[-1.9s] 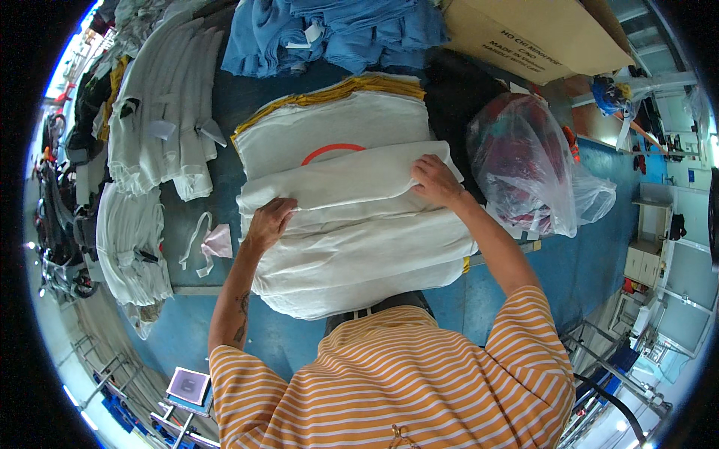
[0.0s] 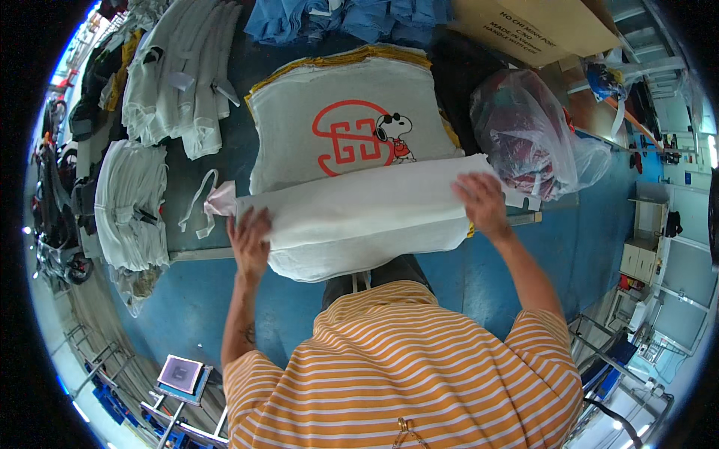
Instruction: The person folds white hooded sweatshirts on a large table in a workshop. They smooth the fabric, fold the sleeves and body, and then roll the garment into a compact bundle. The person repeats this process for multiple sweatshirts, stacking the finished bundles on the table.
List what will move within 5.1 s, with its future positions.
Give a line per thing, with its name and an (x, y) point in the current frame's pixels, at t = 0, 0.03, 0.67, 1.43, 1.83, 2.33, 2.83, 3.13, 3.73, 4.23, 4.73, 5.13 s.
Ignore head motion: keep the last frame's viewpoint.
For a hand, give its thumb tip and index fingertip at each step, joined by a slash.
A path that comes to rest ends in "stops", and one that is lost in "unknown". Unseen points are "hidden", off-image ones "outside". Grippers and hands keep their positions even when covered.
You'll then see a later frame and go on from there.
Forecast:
rolled bundle of white fabric panels: (365, 211) (365, 213) (359, 223) (237, 278) (148, 301) (152, 250) (212, 212) stops
white tie strip with pink-red tag: (216, 200) (216, 200) (216, 200) (216, 200) (241, 199) (249, 207) (257, 214) (250, 215) (232, 211) (251, 227) (228, 237) (231, 230)
left hand: (266, 226)/(268, 214) (271, 237)/(274, 226) (317, 252)/(322, 259) (254, 275)/(265, 252) (262, 235)/(261, 230) (201, 225)/(199, 217) (192, 229)/(191, 228) (190, 244)/(189, 244) (205, 276)/(210, 265) (214, 286)/(216, 272) (218, 253)/(230, 248) (225, 255)/(227, 254)
right hand: (463, 190)/(454, 176) (462, 206)/(454, 193) (437, 215)/(419, 182) (322, 341)/(312, 277) (168, 345)/(189, 288) (162, 286)/(166, 244) (241, 260)/(242, 236) (265, 220)/(267, 213) (248, 205)/(259, 213) (276, 224)/(287, 227) (218, 268)/(215, 255) (224, 247)/(225, 246)

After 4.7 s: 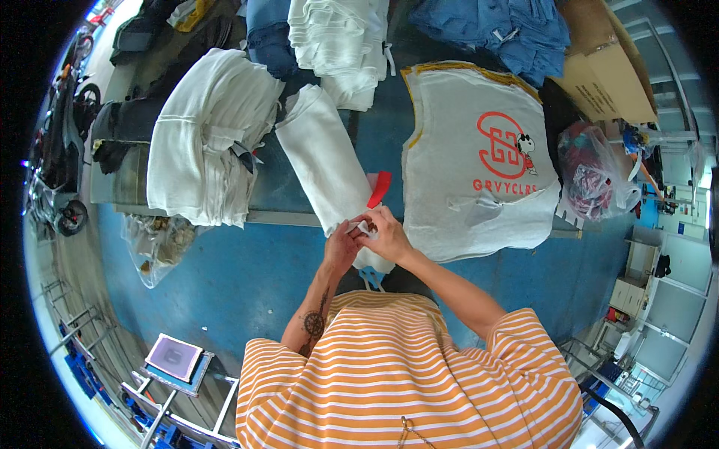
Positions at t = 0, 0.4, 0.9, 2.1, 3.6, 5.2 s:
rolled bundle of white fabric panels: (331, 176) (331, 176) (331, 176) (331, 176) (341, 174) outside
white tie strip with pink-red tag: (374, 202) (372, 198) (370, 204) (373, 204) (380, 201) outside
left hand: (345, 219)/(362, 215) (353, 223)/(349, 223) (345, 216)/(347, 219) (367, 225)/(366, 226) (342, 224)/(330, 226) (210, 23)/(214, 22)
right hand: (362, 234)/(362, 218) (368, 212)/(366, 211) (369, 225)/(363, 211) (369, 210)/(361, 206) (366, 219)/(379, 197) outside

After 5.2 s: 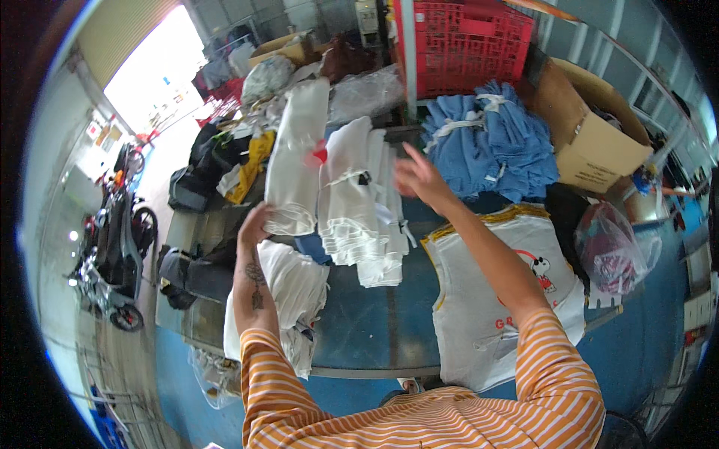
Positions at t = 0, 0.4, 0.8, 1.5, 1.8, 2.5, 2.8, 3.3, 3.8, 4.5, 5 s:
rolled bundle of white fabric panels: (297, 157) (332, 169) (338, 165) stops
white tie strip with pink-red tag: (315, 155) (327, 158) stops
white tie strip with gray tag: (506, 336) (506, 336) (506, 336) (510, 344) (519, 350) (369, 338) (376, 327) (385, 328) stops
stack of white Snoopy-print panels: (500, 294) (500, 294) (500, 294) (500, 294) (500, 294) (500, 294) (500, 294) (500, 297) (515, 299) (518, 299) (521, 304)
left hand: (266, 217)/(269, 213) (316, 238)/(317, 231) (463, 360)/(465, 352) (505, 347)/(503, 345) (518, 351)/(516, 347) (354, 331)/(350, 324) (370, 322)/(358, 320) (519, 337)/(517, 320) (568, 302)/(575, 299) (571, 317)/(576, 315) (553, 385)/(550, 391)
right hand: (393, 173)/(401, 146) (554, 319)/(555, 309) (538, 368)/(541, 363) (522, 342)/(522, 342) (529, 356)/(537, 341) (500, 357)/(499, 335) (550, 331)/(557, 319) (563, 302)/(572, 297) (570, 319)/(579, 309) (567, 338)/(574, 326) (577, 350)/(573, 344)

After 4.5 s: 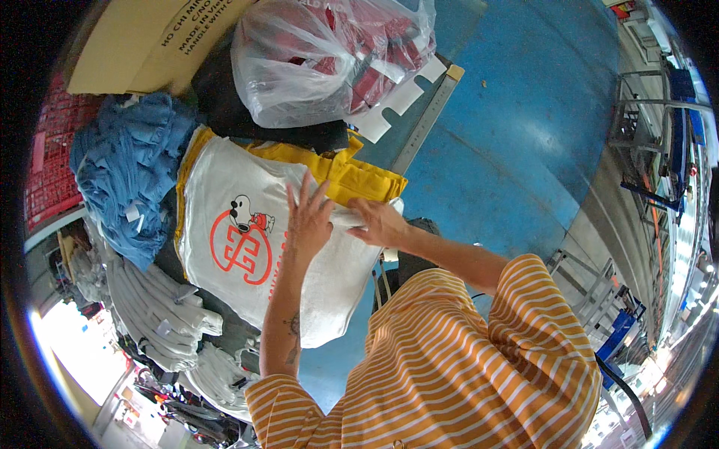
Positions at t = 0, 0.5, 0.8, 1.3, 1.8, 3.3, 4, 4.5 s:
stack of white Snoopy-print panels: (275, 241) (274, 261) (267, 272) (277, 251) (272, 253) (255, 249) (245, 253) (254, 249)
left hand: (325, 220)/(331, 207) (381, 315)/(399, 303) (322, 341)/(323, 306) (317, 340)/(314, 330) (304, 363)/(298, 358) (275, 348)/(281, 333) (195, 282)/(203, 268) (208, 300)/(200, 294)
right hand: (356, 233)/(351, 209) (371, 256)/(367, 242) (316, 262)/(313, 246) (387, 204)/(385, 192) (399, 191)/(391, 172) (303, 337)/(267, 333) (291, 344)/(268, 339) (202, 236)/(199, 227)

